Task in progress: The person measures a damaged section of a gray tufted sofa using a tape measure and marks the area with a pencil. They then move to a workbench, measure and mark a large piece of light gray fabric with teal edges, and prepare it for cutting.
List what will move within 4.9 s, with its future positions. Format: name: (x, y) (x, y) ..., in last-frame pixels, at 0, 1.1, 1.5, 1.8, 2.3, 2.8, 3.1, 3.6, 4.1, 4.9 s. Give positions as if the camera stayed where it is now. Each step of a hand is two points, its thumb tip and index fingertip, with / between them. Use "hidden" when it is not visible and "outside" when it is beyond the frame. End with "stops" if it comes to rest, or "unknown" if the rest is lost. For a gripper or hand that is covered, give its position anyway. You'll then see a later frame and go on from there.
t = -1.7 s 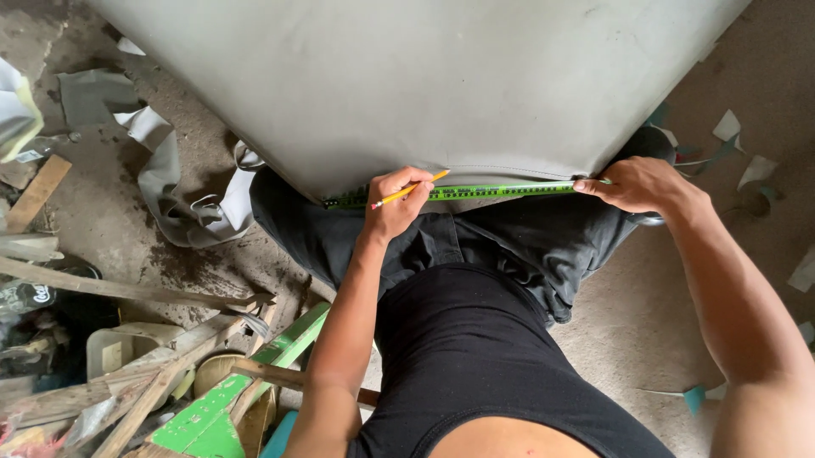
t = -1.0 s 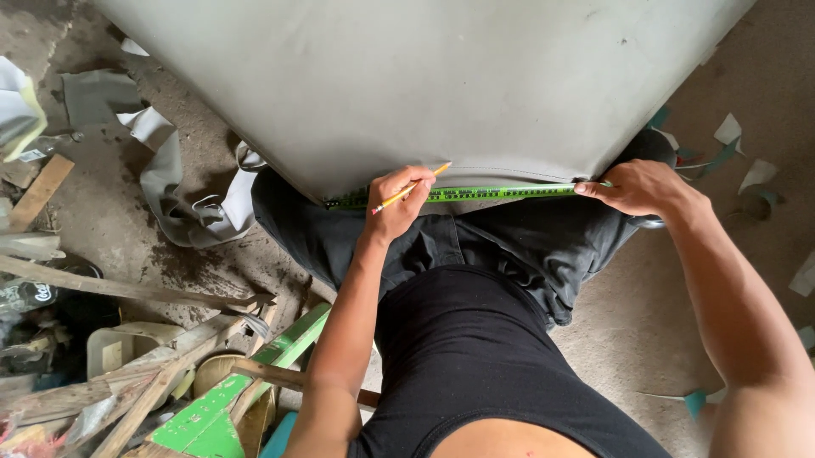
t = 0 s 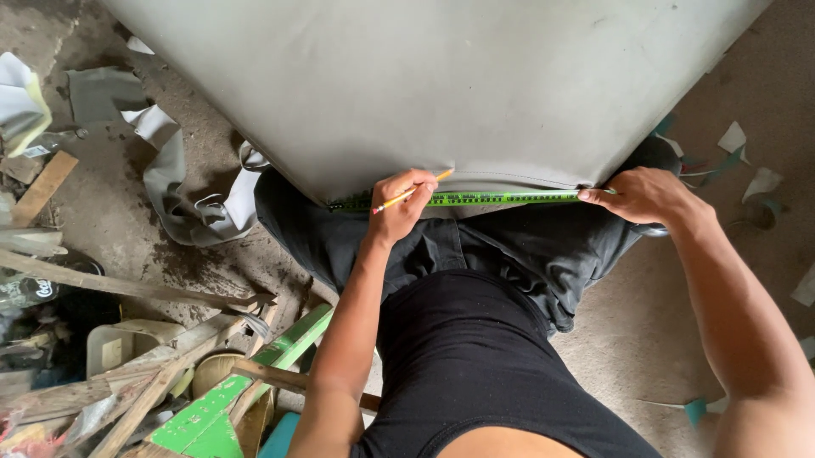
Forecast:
yellow pencil: (411, 192) (344, 215) (430, 206) (434, 189) (433, 184) (432, 180) (433, 179) (432, 180) (431, 180) (396, 194)
tape measure with green blade: (497, 197) (524, 196) (584, 220) (583, 220) (586, 209) (596, 200) (594, 200) (589, 203) (583, 205) (627, 193)
left hand: (428, 182)/(434, 185) (357, 173)/(366, 162) (451, 198)/(444, 179) (454, 185)/(447, 198) (456, 181)/(456, 188) (457, 176)/(455, 183) (457, 175)/(455, 183) (457, 176)/(455, 183) (455, 178)/(454, 185) (400, 174)/(416, 161)
right hand: (578, 196)/(635, 204) (646, 212)/(689, 238) (701, 255)/(721, 264) (707, 244)/(701, 242) (703, 240)/(719, 243) (705, 233)/(759, 258) (704, 235)/(761, 258) (703, 240)/(750, 267) (701, 242)/(756, 261) (720, 253)/(709, 250)

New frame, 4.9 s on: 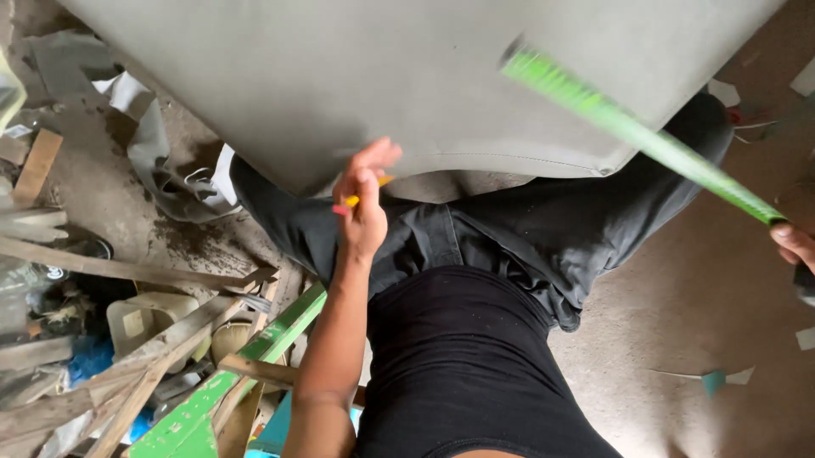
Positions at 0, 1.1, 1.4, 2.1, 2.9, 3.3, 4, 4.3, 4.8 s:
yellow pencil: (365, 192) (382, 183) (379, 182) (380, 185) (305, 172) (301, 175) (336, 125) (346, 116) (367, 89)
tape measure with green blade: (662, 149) (725, 154) (725, 146) (725, 135) (766, 63) outside (783, 135) (734, 132) (769, 161)
left hand: (366, 171)/(391, 147) (401, 160)/(410, 171) (396, 158)/(407, 169) (397, 160)/(406, 172) (289, 154)/(326, 138) (268, 144)/(322, 142) (327, 85)/(360, 96) (349, 80)/(359, 89) (364, 57)/(379, 76)
right hand: (768, 223)/(755, 217) (676, 225)/(646, 260) (674, 215)/(647, 256) (670, 209)/(646, 250) (674, 204)/(649, 242) (683, 204)/(646, 238) (653, 239)/(613, 261) (645, 232)/(621, 253) (720, 267)/(675, 285)

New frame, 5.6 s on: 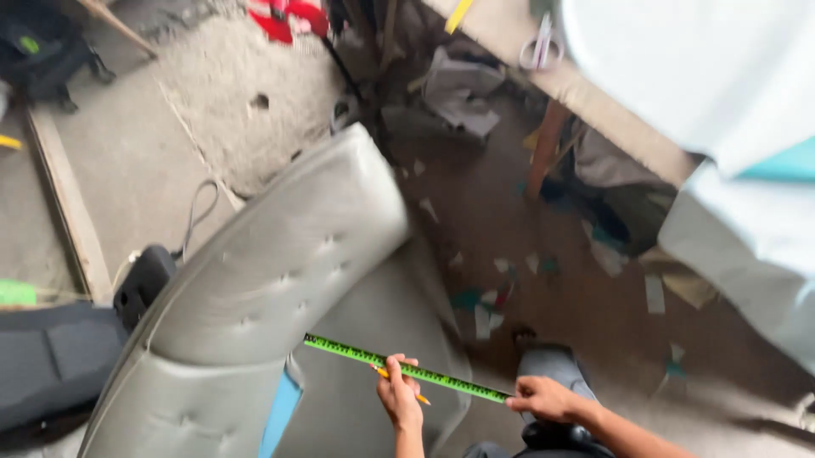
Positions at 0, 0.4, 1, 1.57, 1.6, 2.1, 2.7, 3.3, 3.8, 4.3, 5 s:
yellow pencil: (401, 385) (464, 253) (491, 45) (572, 2) (574, 1) outside outside outside outside outside outside
tape measure with green blade: (427, 375) (491, 251) (529, 76) (595, 36) (597, 33) outside outside outside outside stops
large light gray and teal fabric sheet: (726, 76) (726, 76) (726, 76) (726, 76) (726, 76) (726, 76) (726, 76) (726, 76) (726, 76) (759, 53) (774, 54)
left hand: (389, 356)/(406, 355) (456, 225)/(461, 230) (510, 41)/(513, 56) (589, 3)/(581, 16) (591, 4)/(583, 16) outside outside outside outside outside outside
right hand: (508, 398)/(526, 400) (578, 307)/(580, 293) (587, 151)/(590, 153) (584, 35)/(584, 48) (585, 33)/(586, 45) outside (677, 99)/(665, 124) (643, 98)/(635, 124) (681, 137)/(662, 169) (740, 150)/(755, 197) outside

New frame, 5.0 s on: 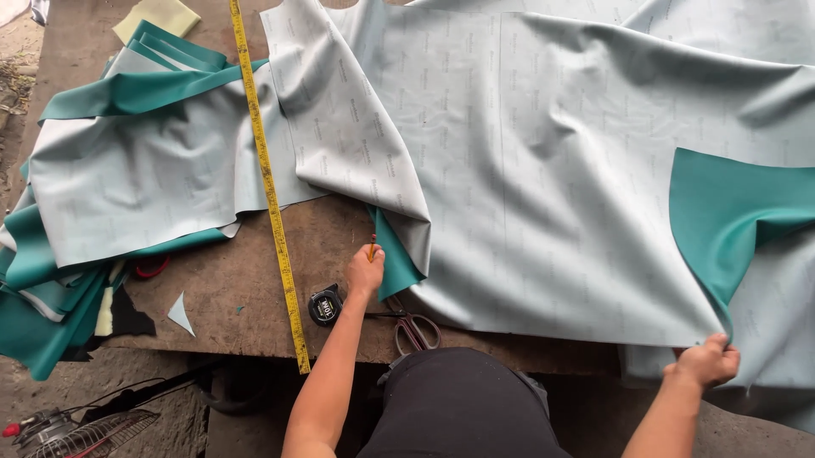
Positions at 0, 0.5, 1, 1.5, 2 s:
yellow pencil: (373, 249) (395, 283) (420, 321) (363, 315) (369, 308)
scissors with maroon handles: (409, 326) (409, 326) (409, 326) (387, 335) (380, 341)
large light gray and teal fabric sheet: (554, 178) (533, 193) (531, 228) (530, 181) (545, 191)
left hand: (379, 251)/(380, 252) (421, 327)/(421, 312) (431, 324)/(419, 324) (377, 322)/(362, 315) (383, 314)/(373, 316)
right hand: (721, 336)/(711, 343) (662, 320)/(652, 314) (607, 332)/(605, 335) (612, 324)/(612, 332) (601, 318)/(591, 334)

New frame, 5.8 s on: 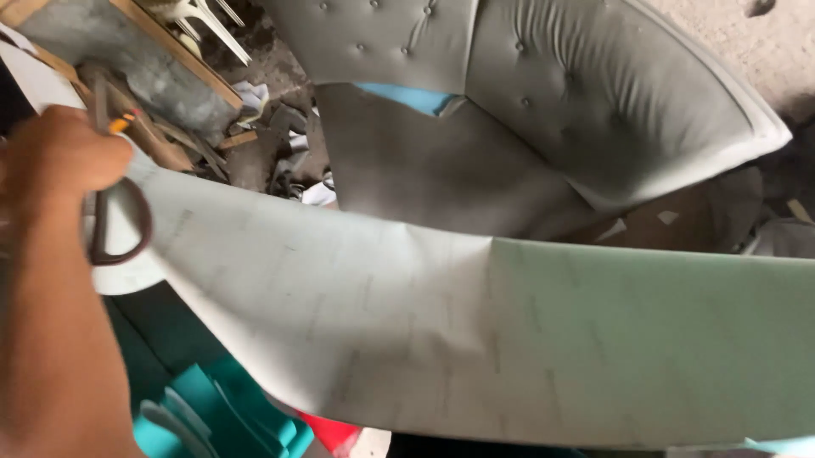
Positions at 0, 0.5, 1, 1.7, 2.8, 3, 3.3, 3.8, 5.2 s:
yellow pencil: (120, 125) (136, 30) outside (312, 124) (326, 158) (321, 163) (313, 165) (319, 185) (328, 171)
scissors with maroon handles: (107, 191) outside (172, 4) (316, 144) (331, 179) (326, 184) (321, 186) (326, 204) (374, 190)
large light gray and teal fabric sheet: (458, 331) (471, 68) (418, 84) (435, 177) (429, 197) (427, 199) (424, 197) (427, 204) (431, 207)
left hand: (106, 157)/(97, 153) outside outside (314, 126)/(304, 122) (331, 160)/(325, 159) (325, 164)/(319, 163) (316, 166)/(303, 164) (325, 185)/(320, 184) (337, 167)/(332, 164)

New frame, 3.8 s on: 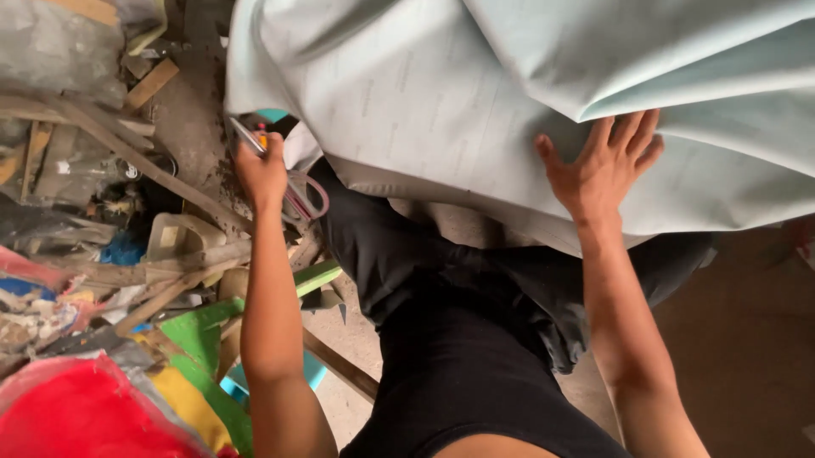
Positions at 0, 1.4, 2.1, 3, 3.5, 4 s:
yellow pencil: (264, 139) (271, 98) (302, 168) (304, 182) (265, 166) (425, 208)
scissors with maroon handles: (288, 182) (393, 124) stops
large light gray and teal fabric sheet: (509, 108) (514, 111) (509, 139) (490, 151) (501, 153) (514, 129)
left hand: (274, 136)/(266, 135) (286, 83)/(273, 78) (305, 140)/(304, 152) (306, 161)/(308, 167) (284, 155)/(282, 163) (425, 219)/(434, 191)
right hand: (542, 144)/(608, 102) (670, 222)/(697, 216) (641, 229)/(648, 235) (635, 237)/(647, 238) (646, 255)/(692, 282) (459, 217)/(447, 191)

